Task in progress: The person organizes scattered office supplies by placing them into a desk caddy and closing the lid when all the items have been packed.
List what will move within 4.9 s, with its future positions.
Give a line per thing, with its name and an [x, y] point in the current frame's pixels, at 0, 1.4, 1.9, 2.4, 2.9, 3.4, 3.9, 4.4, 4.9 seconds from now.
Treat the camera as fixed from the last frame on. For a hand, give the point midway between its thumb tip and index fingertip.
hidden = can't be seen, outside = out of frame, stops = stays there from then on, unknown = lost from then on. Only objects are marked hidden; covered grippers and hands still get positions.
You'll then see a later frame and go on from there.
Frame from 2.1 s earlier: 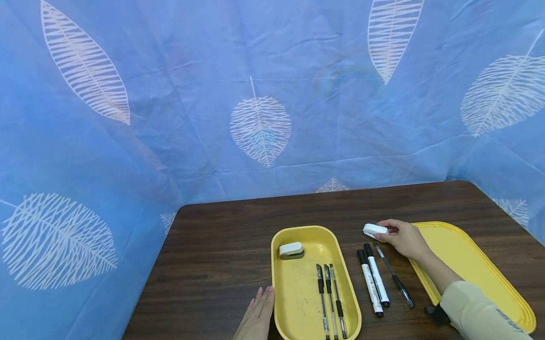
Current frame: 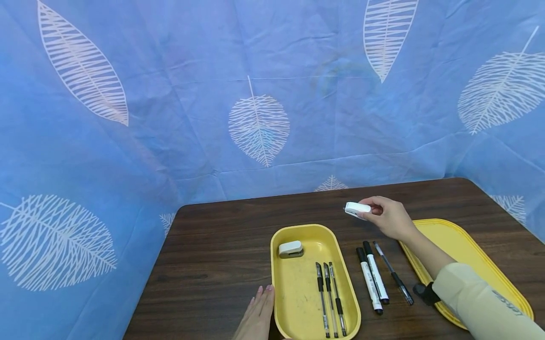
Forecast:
small white stapler: [358, 210] [317, 225] [315, 233] [314, 243] [314, 244] stops
right hand: [366, 210] [324, 225] [323, 232] [321, 242] [321, 243] [320, 246] [320, 247] [325, 252] [327, 252]

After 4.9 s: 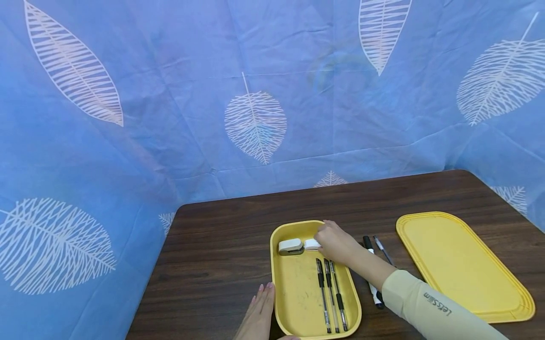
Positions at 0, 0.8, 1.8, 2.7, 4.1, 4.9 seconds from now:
right hand: [326, 248] [327, 248] [327, 246] [325, 247] [328, 209] [360, 194]

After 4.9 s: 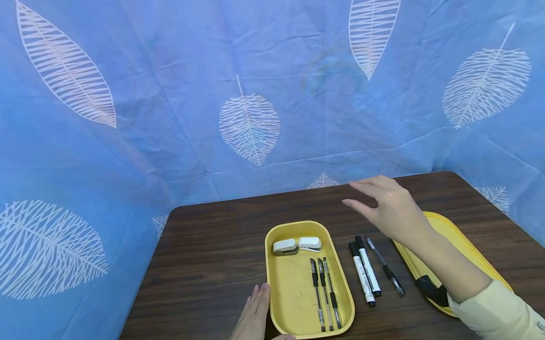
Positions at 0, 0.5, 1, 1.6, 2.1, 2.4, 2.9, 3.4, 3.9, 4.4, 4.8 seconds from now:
right hand: [354, 193] [381, 191] [394, 212] [393, 238] [393, 250] [392, 254] [391, 265] [391, 268] [392, 270] [397, 270] [396, 265]

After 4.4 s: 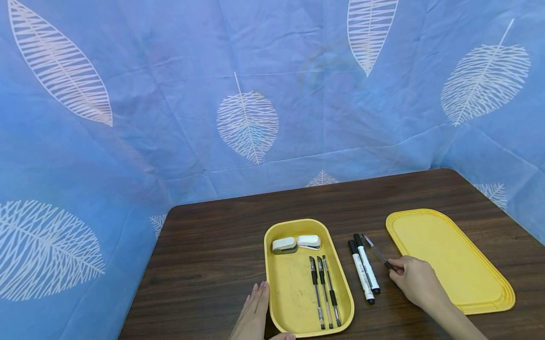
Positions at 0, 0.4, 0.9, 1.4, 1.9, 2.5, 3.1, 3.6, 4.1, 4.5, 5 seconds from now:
clear pen with black grip: [385, 263] [385, 257] [379, 243] [366, 229] [348, 223] [321, 225] [307, 240] [297, 260] [290, 276] [285, 285] [280, 294]
right hand: [397, 268] [395, 263] [390, 250] [376, 235] [357, 229] [331, 231] [316, 245] [305, 265] [298, 282] [292, 291] [286, 298]

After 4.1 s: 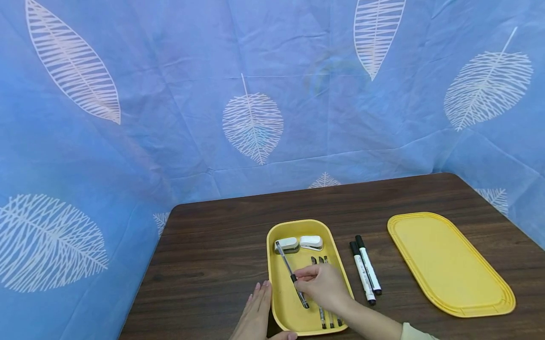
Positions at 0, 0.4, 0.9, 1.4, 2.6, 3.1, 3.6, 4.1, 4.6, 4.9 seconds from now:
clear pen with black grip: [292, 275] [287, 284] [282, 293] stops
right hand: [300, 281] [294, 290] [287, 297] [286, 297] [286, 291] [290, 272] [299, 251] [322, 230] [349, 213] [362, 214]

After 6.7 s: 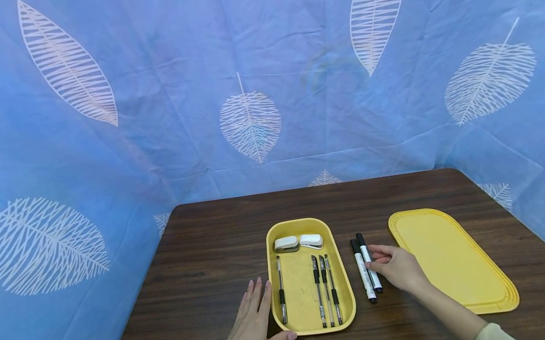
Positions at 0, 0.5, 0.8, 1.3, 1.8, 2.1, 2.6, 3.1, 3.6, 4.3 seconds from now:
white marker with black cap: [369, 263] [369, 262] [369, 262] [370, 262] [369, 261] [369, 260] [370, 260] [366, 253] [355, 242] [331, 240]
right hand: [374, 256] [374, 258] [374, 258] [375, 260] [377, 262] [378, 261] [379, 261] [374, 254] [363, 244] [339, 243]

